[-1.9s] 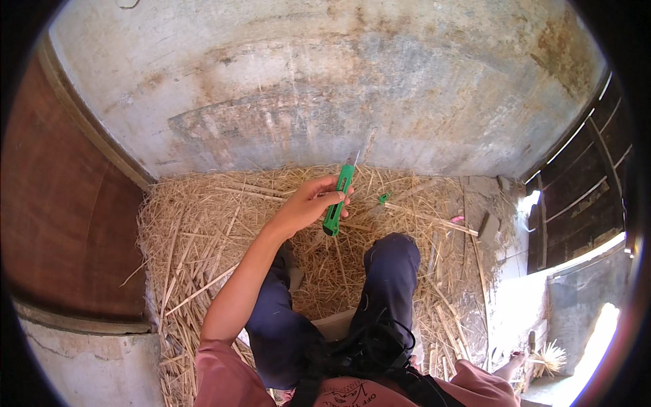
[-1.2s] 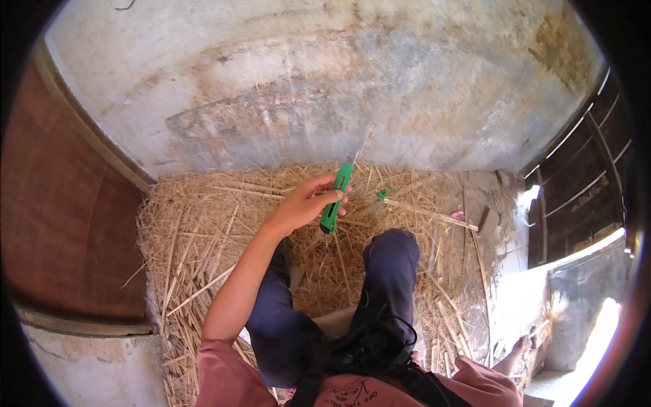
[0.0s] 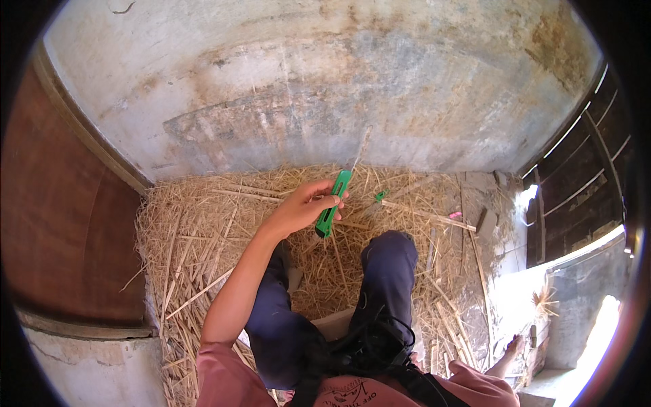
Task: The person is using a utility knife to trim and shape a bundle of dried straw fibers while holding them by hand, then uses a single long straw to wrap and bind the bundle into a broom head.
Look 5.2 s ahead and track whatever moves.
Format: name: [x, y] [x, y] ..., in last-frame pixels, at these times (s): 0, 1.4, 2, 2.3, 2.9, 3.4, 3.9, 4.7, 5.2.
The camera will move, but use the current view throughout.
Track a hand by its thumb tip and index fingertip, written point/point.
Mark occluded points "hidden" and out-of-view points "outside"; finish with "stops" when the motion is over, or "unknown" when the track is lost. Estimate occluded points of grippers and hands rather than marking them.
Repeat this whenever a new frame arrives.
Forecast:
green utility knife: [335, 199] [337, 202] [331, 201] [332, 200] [326, 194] [320, 187] [322, 179] [267, 183] [258, 180]
straw stalk with fanned broom head: [538, 310] [520, 336] [507, 344] [558, 312] [438, 190] [431, 170] [279, 220] [445, 146] [335, 212]
left hand: [338, 200]/[346, 195] [339, 201]/[347, 197] [335, 201]/[343, 197] [336, 199]/[343, 196] [330, 197]/[334, 194] [321, 191]/[324, 189] [314, 190]/[311, 186] [276, 187]/[268, 180] [275, 177]/[270, 170]
right hand: [517, 330]/[514, 328] [514, 332]/[510, 332] [506, 337]/[503, 336] [516, 336]/[516, 332] [463, 264]/[461, 258] [467, 246]/[468, 237] [438, 270]/[424, 263] [513, 245]/[507, 236] [489, 271]/[478, 261]

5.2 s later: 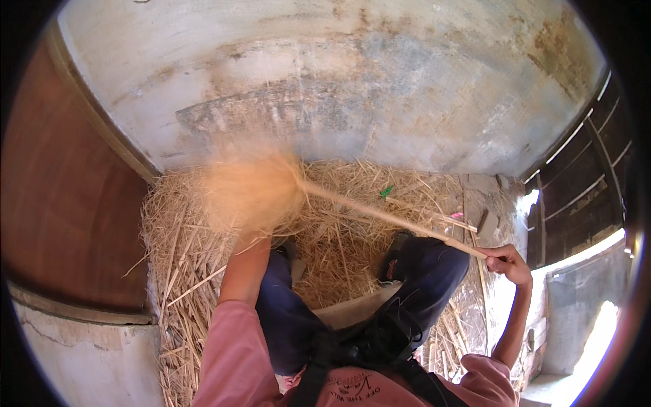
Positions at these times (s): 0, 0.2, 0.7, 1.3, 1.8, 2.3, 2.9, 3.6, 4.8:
green utility knife: [266, 169] [263, 168] [250, 169] [240, 188] [236, 190] [234, 192] [234, 194] [219, 204] [223, 202]
straw stalk with fanned broom head: [341, 200] [485, 150] [515, 155] [504, 193] [443, 238] [425, 216] [417, 194] [424, 189] [419, 171]
left hand: [283, 167]/[278, 160] [271, 169]/[267, 162] [258, 167]/[250, 164] [263, 184]/[255, 183] [260, 187]/[252, 184] [259, 189]/[250, 187] [258, 188]/[250, 185] [241, 198]/[234, 195] [246, 195]/[240, 192]
right hand: [488, 261]/[478, 252] [524, 239]/[525, 228] [556, 271]/[552, 270] [558, 286]/[561, 277] [541, 286]/[539, 279] [526, 253]/[523, 243] [476, 215]/[476, 208] [465, 268]/[462, 265] [475, 259]/[474, 253]

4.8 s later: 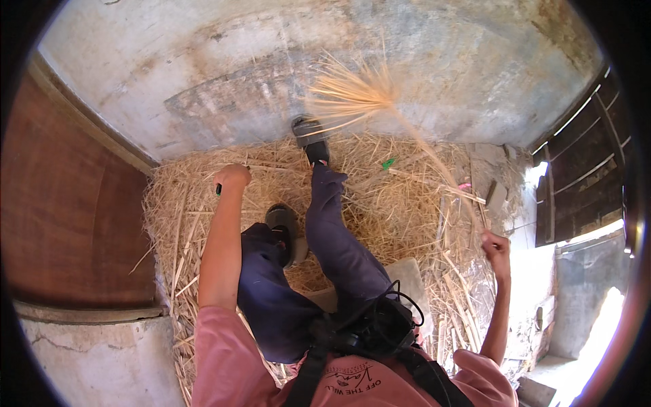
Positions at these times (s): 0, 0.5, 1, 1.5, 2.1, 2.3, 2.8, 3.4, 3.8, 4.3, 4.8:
green utility knife: [220, 187] [219, 189] [201, 229] [188, 262] [196, 264] [199, 265] [203, 261] [209, 256] [208, 256] [213, 250] [213, 249]
straw stalk with fanned broom head: [422, 142] [395, 173] [288, 249] [342, 188] [287, 213] [357, 149] [297, 219] [408, 119] [412, 116] [411, 180] [438, 184]
left hand: [242, 177]/[236, 175] [241, 180]/[236, 179] [180, 219]/[179, 229] [188, 259]/[188, 267] [201, 257]/[202, 266] [202, 258]/[203, 268] [197, 258]/[198, 266] [206, 255]/[207, 261] [209, 253]/[210, 259] [214, 249]/[214, 254] [213, 251]/[214, 256]
right hand: [484, 236]/[484, 230] [446, 210]/[450, 204] [441, 257]/[435, 250] [415, 212]/[416, 204] [404, 198]/[402, 191] [429, 180]/[429, 174] [442, 214]/[437, 206] [490, 172]/[487, 163] [490, 172]/[492, 171] [494, 198]/[494, 204] [506, 228]/[507, 228]

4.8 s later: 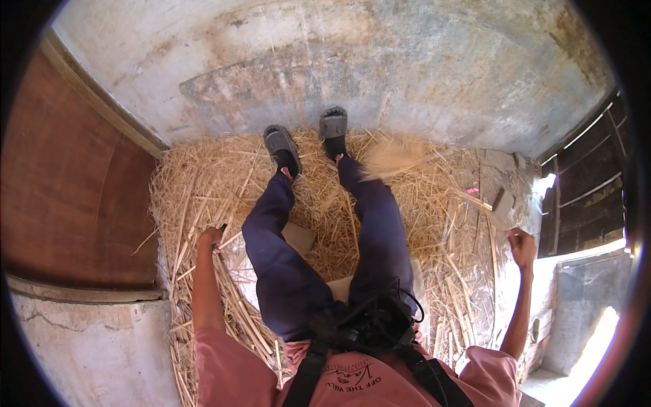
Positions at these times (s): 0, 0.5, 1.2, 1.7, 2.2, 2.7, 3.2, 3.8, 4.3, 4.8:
green utility knife: [219, 235] [225, 232] [224, 228] [227, 222] [219, 227] [221, 222] [224, 223] [225, 216] [220, 222] [220, 224]
straw stalk with fanned broom head: [448, 185] [432, 170] [470, 213] [368, 231] [416, 249] [454, 194] [476, 249] [519, 209] [526, 259] [463, 242]
left hand: [218, 236]/[219, 241] [227, 230]/[226, 237] [227, 228]/[225, 234] [230, 220]/[228, 227] [221, 225]/[219, 234] [222, 221]/[222, 228] [224, 220]/[223, 228] [226, 212]/[226, 219] [223, 217]/[221, 224] [223, 219]/[219, 225]
right hand: [512, 235]/[513, 235] [472, 243]/[472, 234] [493, 282]/[495, 274] [465, 276]/[461, 279] [495, 286]/[495, 290] [521, 281]/[518, 281] [552, 284]/[547, 280] [566, 278]/[567, 283] [571, 286]/[574, 290] [565, 273]/[564, 272]

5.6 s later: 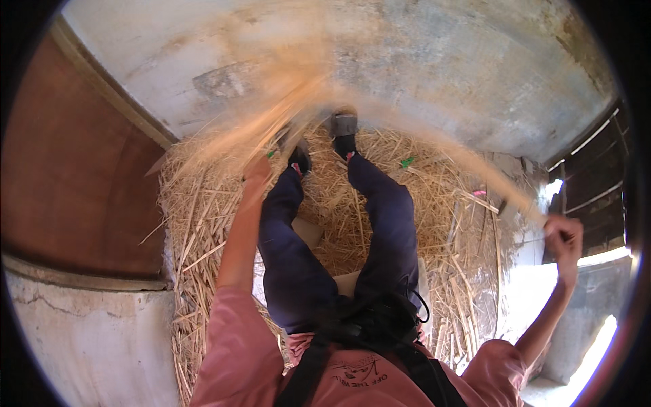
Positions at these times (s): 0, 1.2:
green utility knife: [269, 156] [192, 219]
straw stalk with fanned broom head: [387, 114] [346, 194]
left hand: [266, 165]/[260, 160] [194, 227]/[189, 226]
right hand: [543, 230]/[543, 229] [482, 212]/[481, 205]

